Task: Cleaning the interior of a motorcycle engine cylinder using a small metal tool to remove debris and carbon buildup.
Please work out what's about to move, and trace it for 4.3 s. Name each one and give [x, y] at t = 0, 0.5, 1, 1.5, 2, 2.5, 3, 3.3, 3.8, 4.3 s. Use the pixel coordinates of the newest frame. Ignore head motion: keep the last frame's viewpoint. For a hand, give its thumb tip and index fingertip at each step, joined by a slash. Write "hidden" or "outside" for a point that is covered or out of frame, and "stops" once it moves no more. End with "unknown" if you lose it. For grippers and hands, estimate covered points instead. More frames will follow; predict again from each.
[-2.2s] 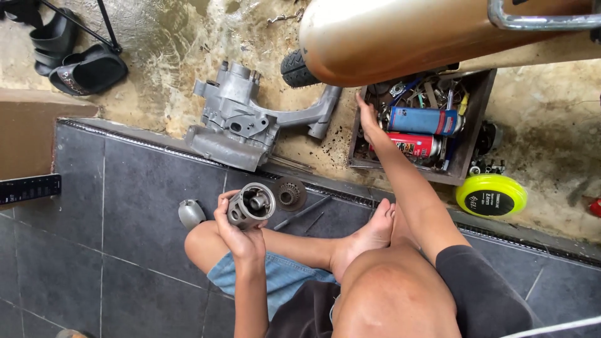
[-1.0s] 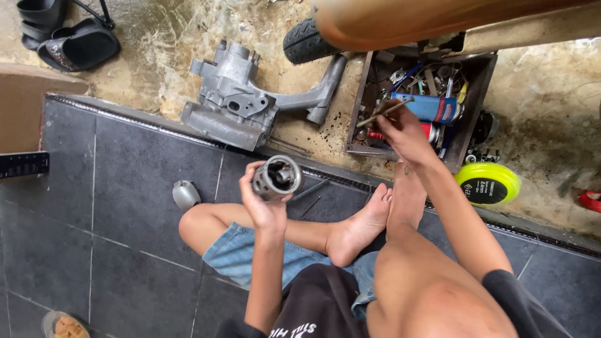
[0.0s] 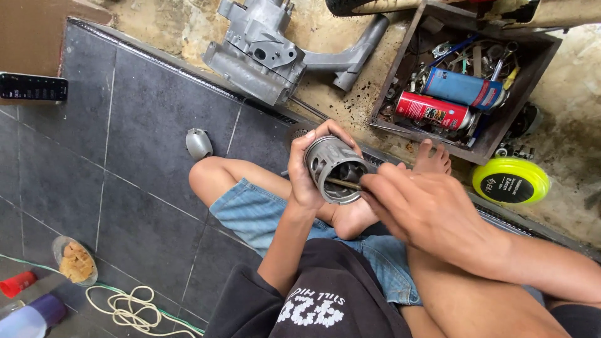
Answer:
silver metal piston: [335, 169] [331, 166] [339, 160] [339, 155] [329, 157] [335, 159] [332, 157] [332, 169] [334, 159] [325, 167]
long brass-colored bolt: [357, 187] [345, 172] hidden hidden hidden hidden hidden hidden hidden hidden
left hand: [309, 136]/[346, 144] [308, 134]/[343, 144] [343, 139]/[346, 140] [346, 132]/[345, 137] [335, 135]/[337, 139] [337, 135]/[344, 140] [327, 136]/[335, 139] [326, 142]/[337, 149] [328, 136]/[339, 141] [319, 139]/[333, 147]
right hand: [371, 198]/[366, 178] [364, 183]/[357, 173] [360, 174]/[355, 170] [356, 173]/[349, 168] [351, 171]/[340, 170] [352, 172]/[348, 177] [353, 160]/[344, 162] [352, 180]/[344, 183] [350, 165]/[354, 171] [348, 177]/[341, 182]

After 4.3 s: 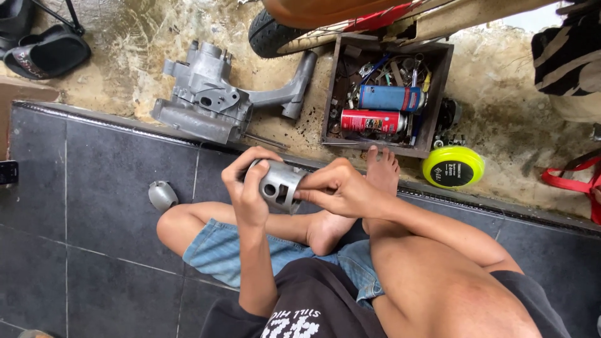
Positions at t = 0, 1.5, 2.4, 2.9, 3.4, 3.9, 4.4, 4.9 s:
silver metal piston: [277, 185] [293, 176] [291, 162] [282, 166] [291, 159] [304, 164] [298, 156] [292, 156]
left hand: [266, 162]/[281, 167] [276, 157]/[293, 156] [276, 140]/[293, 142] [267, 145]/[283, 149] [272, 134]/[290, 136] [293, 137]/[308, 146] [282, 134]/[297, 138] [272, 134]/[289, 139]
right hand: [301, 191]/[295, 197] [312, 182]/[308, 187] [317, 176]/[308, 180] [308, 181]/[305, 184] [308, 172]/[304, 174] [324, 171]/[328, 179] [315, 168]/[329, 179] [311, 156]/[308, 164]

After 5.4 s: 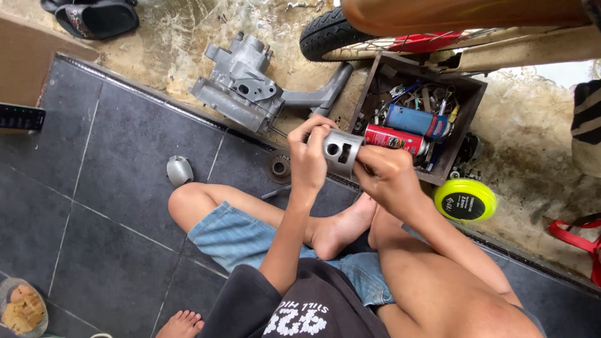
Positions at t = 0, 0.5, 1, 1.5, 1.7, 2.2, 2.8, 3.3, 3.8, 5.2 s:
silver metal piston: [340, 153] [322, 157] [312, 163] [311, 169] [308, 172] [300, 178] [312, 182] [313, 179] [310, 179] [322, 183]
long brass-colored bolt: hidden [348, 172] [356, 180] [362, 177] [363, 180] [341, 193] [323, 194] [334, 194] [345, 195] [359, 196]
left hand: [326, 128]/[339, 136] [303, 128]/[329, 133] [293, 133]/[322, 141] [290, 138]/[319, 144] [285, 141]/[315, 141] [276, 148]/[307, 147] [293, 154]/[320, 153] [297, 154]/[318, 154] [293, 155]/[314, 153] [306, 160]/[325, 158]
right hand: [353, 158]/[352, 166] [367, 179]/[355, 175] [356, 185]/[351, 179] [358, 179]/[358, 173] [363, 186]/[367, 177] [348, 202]/[350, 191] [337, 211]/[331, 196] [327, 193]/[332, 202] [329, 190]/[337, 197] [343, 194]/[348, 204]

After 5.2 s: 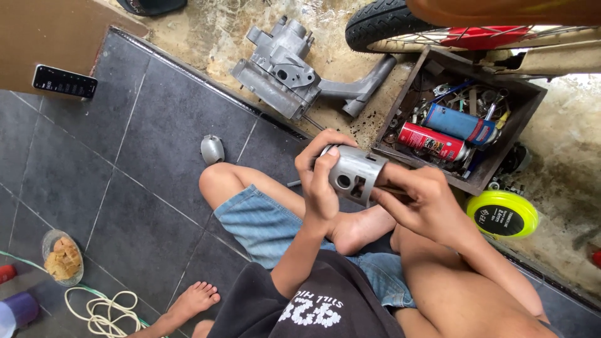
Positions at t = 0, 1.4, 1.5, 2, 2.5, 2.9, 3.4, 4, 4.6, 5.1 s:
silver metal piston: [354, 174] [360, 162] [361, 162] [375, 155] [356, 162] [350, 166] [313, 175] [303, 167] [298, 161] [302, 172]
long brass-colored bolt: [391, 192] hidden hidden [403, 179] [423, 178] [434, 170] [362, 183] hidden hidden [342, 205]
gray-handled wire brush: [295, 183] [295, 183] [295, 183] [295, 183] [295, 183] hidden hidden hidden hidden [350, 155]
left hand: [340, 148]/[359, 148] [348, 137]/[366, 141] [351, 135]/[369, 139] [355, 124]/[383, 127] [339, 125]/[369, 135] [328, 130]/[359, 134] [281, 145]/[318, 143] [271, 143]/[305, 139] [268, 138]/[298, 134] [271, 146]/[302, 144]
right hand: [373, 188]/[378, 199] [378, 169]/[383, 187] [379, 171]/[380, 183] [406, 184]/[409, 178] [431, 181]/[434, 180] [440, 174]/[443, 177] [356, 186]/[356, 183] [361, 204]/[351, 190] [342, 182]/[346, 180] [357, 160]/[353, 153]

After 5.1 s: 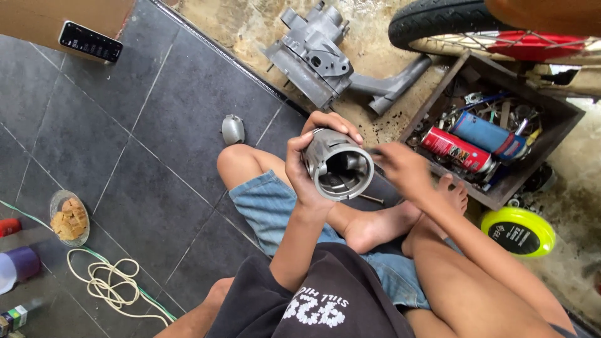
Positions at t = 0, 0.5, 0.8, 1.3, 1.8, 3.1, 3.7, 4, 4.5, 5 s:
silver metal piston: [337, 164] [349, 154] [377, 155] [425, 135] [456, 122] [422, 138] [413, 90] [370, 87] [398, 116] [357, 83]
gray-handled wire brush: [376, 154] [419, 167] [430, 175] [476, 166] [473, 179] [502, 183] [445, 139] [439, 155] [464, 172] [463, 174]
left hand: [310, 134]/[341, 135] [330, 147]/[348, 125] [368, 144]/[388, 124] [429, 126]/[439, 109] [463, 115]/[483, 82] [421, 133]/[442, 113] [428, 60]/[413, 52] [367, 68]/[365, 44] [393, 111]/[399, 48] [339, 68]/[357, 12]
right hand: [378, 160]/[375, 152] [445, 192]/[435, 169] [440, 205]/[417, 174] [494, 187]/[486, 174] [439, 167]/[449, 163] [505, 201]/[501, 171] [448, 154]/[435, 140] [442, 172]/[444, 166] [459, 191]/[463, 169] [473, 198]/[477, 173]

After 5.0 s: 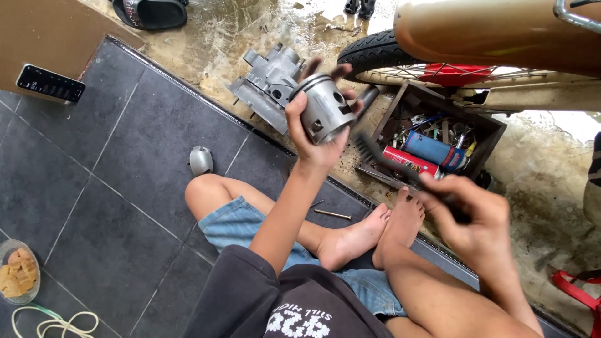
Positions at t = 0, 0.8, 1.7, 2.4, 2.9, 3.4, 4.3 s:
silver metal piston: [321, 109] [321, 105] [353, 109] [365, 120] [367, 128] [356, 125] [357, 121]
gray-handled wire brush: [408, 176] [366, 144] [394, 161] [408, 166] [407, 173] [412, 175] [403, 167]
left hand: [306, 96]/[317, 54] [318, 93]/[314, 90] [360, 119]/[357, 75] [383, 134]/[363, 88] [385, 141]/[370, 92] [372, 142]/[359, 90] [370, 135]/[353, 89]
right hand: [424, 203]/[425, 181] [384, 168]/[373, 154] [407, 185]/[407, 167] [400, 180]/[403, 165] [408, 190]/[413, 178] [413, 189]/[412, 177] [417, 185]/[422, 181]

